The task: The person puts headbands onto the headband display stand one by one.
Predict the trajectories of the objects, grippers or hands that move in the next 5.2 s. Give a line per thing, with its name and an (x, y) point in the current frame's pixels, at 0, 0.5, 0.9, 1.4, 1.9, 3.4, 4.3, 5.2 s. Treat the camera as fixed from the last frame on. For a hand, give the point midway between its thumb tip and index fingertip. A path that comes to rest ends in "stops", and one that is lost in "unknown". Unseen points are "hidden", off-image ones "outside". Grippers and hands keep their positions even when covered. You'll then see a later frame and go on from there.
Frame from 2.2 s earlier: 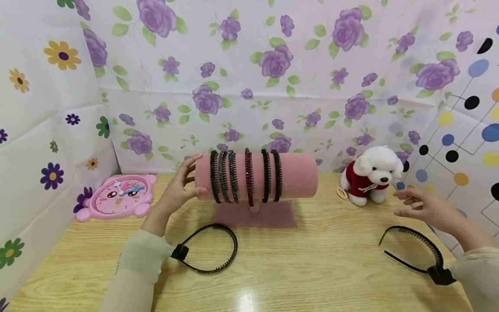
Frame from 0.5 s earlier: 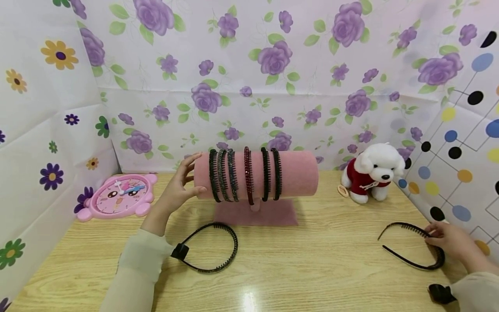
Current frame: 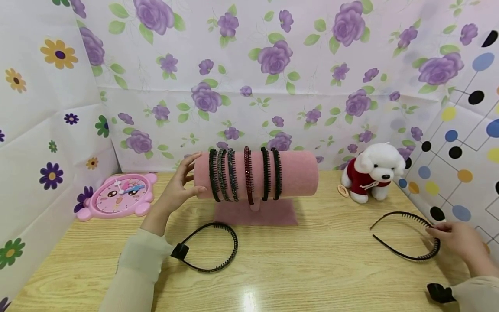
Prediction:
black toothed headband: (408, 236) (404, 227) (399, 216) (393, 200) (366, 182) (315, 171) (307, 173) (304, 173)
right hand: (422, 226) (416, 213) (409, 203) (399, 186) (371, 169) (305, 158) (302, 160) (297, 171)

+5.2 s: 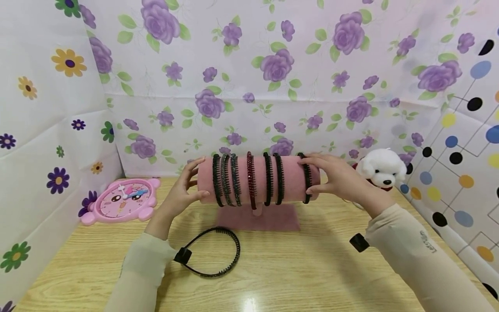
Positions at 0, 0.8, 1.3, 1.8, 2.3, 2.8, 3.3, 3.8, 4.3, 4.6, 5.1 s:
black toothed headband: (306, 178) (297, 178) stops
dark beaded toothed headband: (212, 252) (212, 252) (212, 252) (212, 252) (212, 252) (212, 252) (212, 252) (214, 252) (217, 252) (221, 255) (228, 251)
right hand: (299, 176) (288, 175) (285, 172) (271, 189) (240, 225) (233, 237) (231, 244) (234, 247) (238, 245) (239, 240) (246, 231)

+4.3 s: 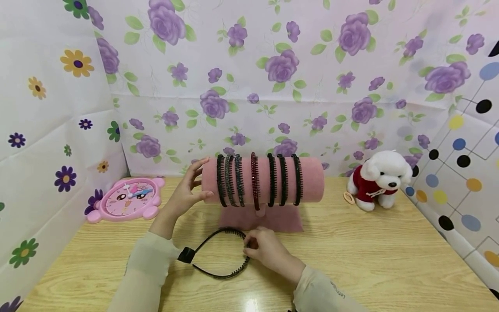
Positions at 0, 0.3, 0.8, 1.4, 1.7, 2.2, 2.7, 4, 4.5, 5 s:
dark beaded toothed headband: (221, 252) (224, 255) (231, 252) (249, 255) (267, 254) (303, 246) (330, 236) (331, 174) (323, 176) (317, 179)
right hand: (242, 245) (242, 240) (249, 231) (262, 232) (276, 230) (305, 225) (328, 218) (328, 163) (319, 167) (311, 172)

